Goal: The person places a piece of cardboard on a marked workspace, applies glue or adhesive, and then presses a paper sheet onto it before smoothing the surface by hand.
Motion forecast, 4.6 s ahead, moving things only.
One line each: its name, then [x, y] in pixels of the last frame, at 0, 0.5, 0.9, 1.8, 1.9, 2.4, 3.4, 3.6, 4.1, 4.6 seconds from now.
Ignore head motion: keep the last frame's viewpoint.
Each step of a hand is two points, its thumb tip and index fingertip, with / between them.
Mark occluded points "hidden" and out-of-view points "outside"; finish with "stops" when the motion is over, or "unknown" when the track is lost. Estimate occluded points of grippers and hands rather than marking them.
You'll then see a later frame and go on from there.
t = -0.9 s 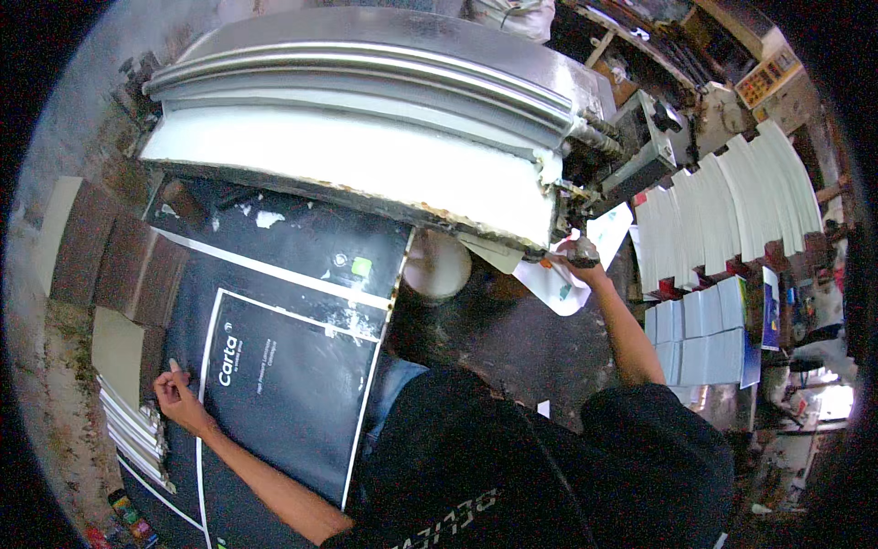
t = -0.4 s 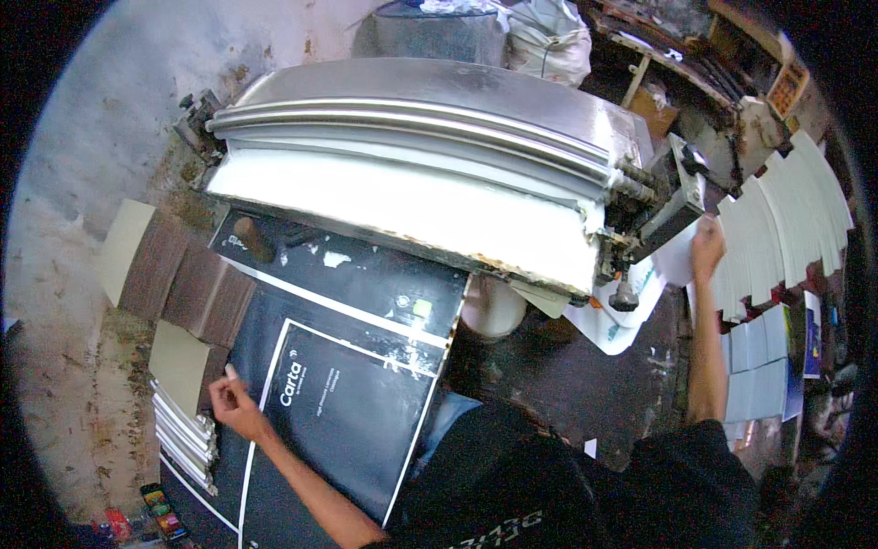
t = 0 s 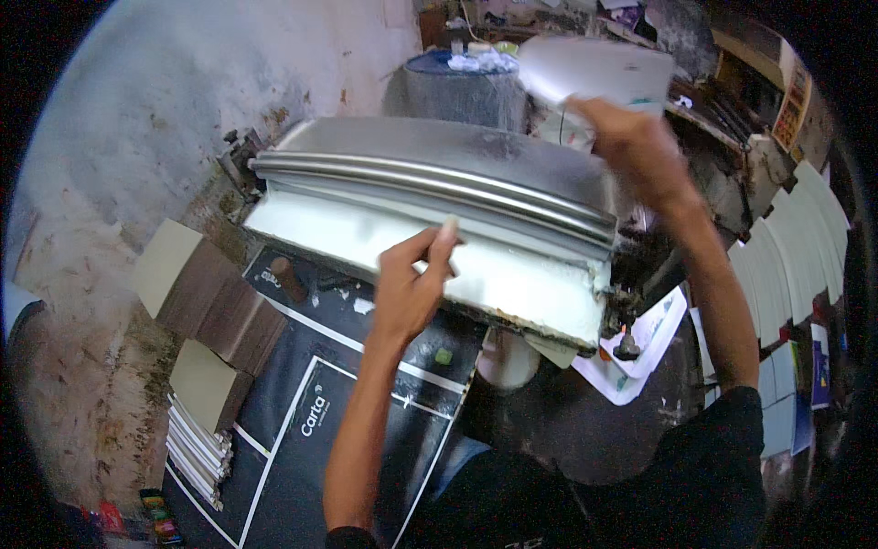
white printed paper sheet with shell logo: [597, 77] [448, 166] [471, 133] [465, 141] [465, 142] [462, 147] [292, 267] [251, 353] [345, 472] [343, 470]
left hand: [445, 226]/[457, 250] [358, 176]/[377, 198] [377, 231]/[373, 254] [424, 227]/[400, 189] [425, 225]/[407, 191] [421, 209]/[422, 193] [169, 403]/[93, 402] [143, 501]/[73, 471] [292, 530]/[262, 511] [391, 509]/[356, 472]
right hand: [602, 131]/[574, 103] [417, 157]/[415, 150] [438, 157]/[446, 124] unknown

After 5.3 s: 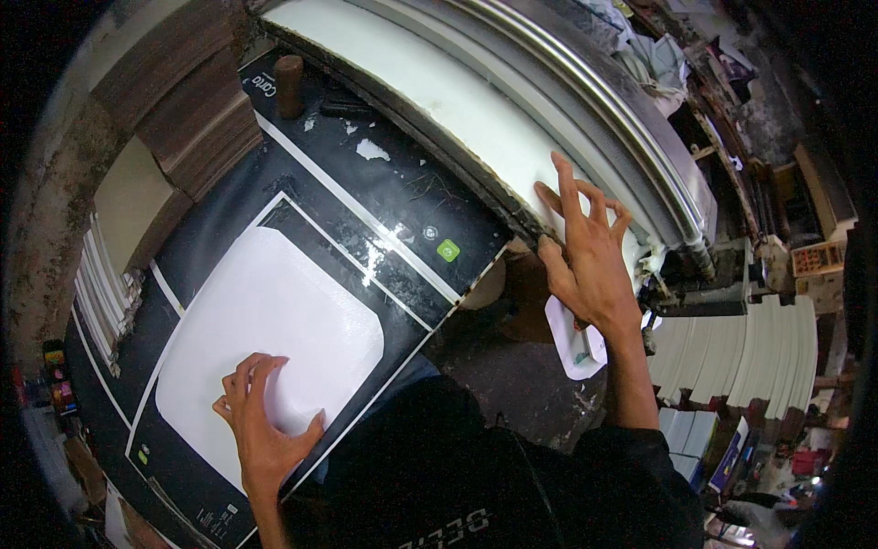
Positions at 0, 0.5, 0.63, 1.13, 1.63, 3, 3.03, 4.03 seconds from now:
white printed paper sheet with shell logo: [269, 343] [268, 350] [266, 351] [269, 349] [264, 362] [270, 352] stops
left hand: [314, 423]/[282, 364] [320, 423]/[285, 364] [320, 425]/[283, 366] [323, 424]/[288, 365] [230, 467]/[198, 431] [251, 474]/[211, 433] [250, 475]/[210, 434] [309, 429]/[279, 360]
right hand: [550, 247]/[567, 157] [443, 358]/[413, 275] [428, 361]/[387, 289] [424, 359]/[380, 303] [380, 458]/[343, 446] [204, 409]/[168, 405] [204, 411]/[170, 410] [323, 271]/[287, 230]

